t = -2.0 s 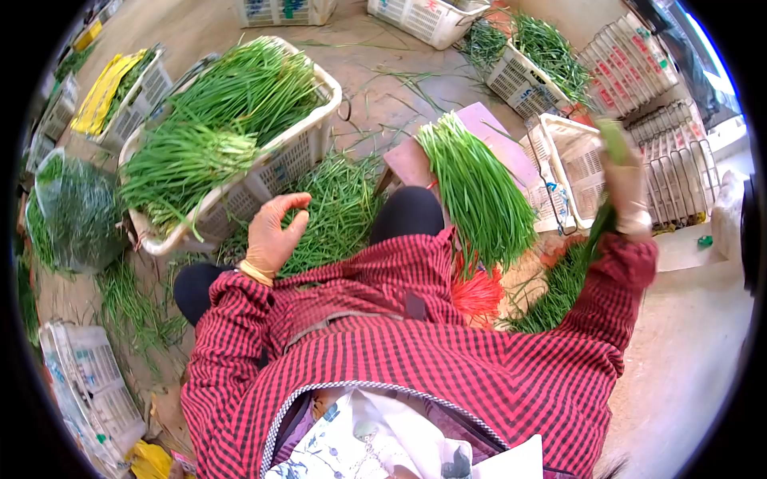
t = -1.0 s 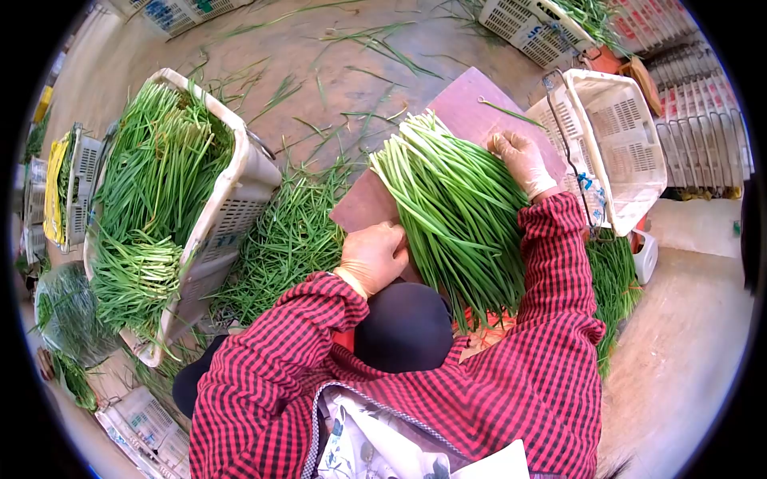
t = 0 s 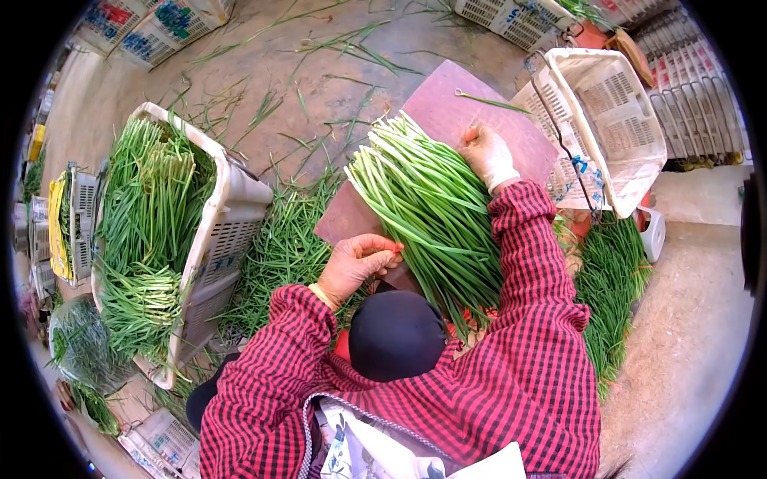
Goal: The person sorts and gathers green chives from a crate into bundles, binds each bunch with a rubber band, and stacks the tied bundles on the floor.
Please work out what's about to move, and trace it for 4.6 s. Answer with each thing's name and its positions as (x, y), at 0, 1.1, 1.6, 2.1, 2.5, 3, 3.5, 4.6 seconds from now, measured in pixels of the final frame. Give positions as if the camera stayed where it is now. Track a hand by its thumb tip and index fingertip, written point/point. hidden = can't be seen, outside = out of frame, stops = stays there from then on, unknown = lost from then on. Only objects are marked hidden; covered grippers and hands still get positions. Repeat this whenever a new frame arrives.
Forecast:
large bunch of green chives: (431, 210) (439, 226) (448, 234) (446, 235) (447, 233) (499, 228) (494, 208) (482, 185)
red tie band: (398, 248) (431, 252) (418, 226) (418, 225) (416, 222) (449, 232) (437, 199) (422, 192)
left hand: (389, 255)/(395, 248) (419, 264)/(422, 260) (412, 245)/(415, 243) (417, 240)/(414, 237) (415, 233)/(413, 233) (407, 194)/(407, 174) (424, 244)/(420, 159) (429, 227)/(421, 177)
right hand: (461, 147)/(469, 143) (452, 179)/(450, 174) (424, 220)/(421, 208) (426, 221)/(422, 210) (423, 219)/(422, 208) (468, 222)/(478, 217) (441, 222)/(448, 214) (509, 193)/(511, 190)

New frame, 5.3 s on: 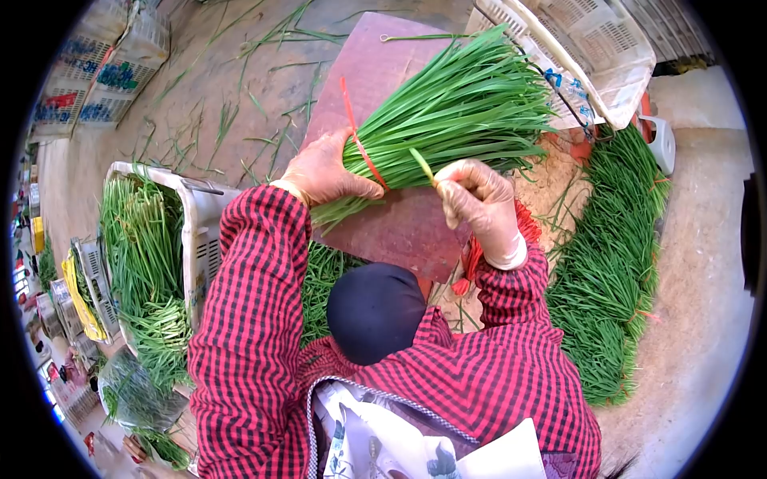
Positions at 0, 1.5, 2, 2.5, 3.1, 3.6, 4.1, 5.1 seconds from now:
large bunch of green chives: (429, 126) (431, 136) (421, 134) (397, 116) (446, 117) (372, 139) (395, 143) (393, 151)
red tie band: (366, 158) (370, 174) (365, 165) (357, 159) (356, 172) (339, 179) (357, 207) (346, 215)
left hand: (370, 193)/(360, 140) (386, 202)/(363, 146) (380, 196)/(354, 136) (371, 175)/(362, 143) (405, 218)/(381, 149) (329, 211)/(297, 178) (365, 232)/(316, 156) (343, 243)/(310, 175)
right hand: (443, 184)/(439, 183) (430, 197)/(433, 193) (613, 126)/(603, 118) (405, 223)/(410, 192) (384, 190)/(389, 164) (367, 245)/(358, 234) (376, 208)/(373, 230) (367, 190)/(375, 196)

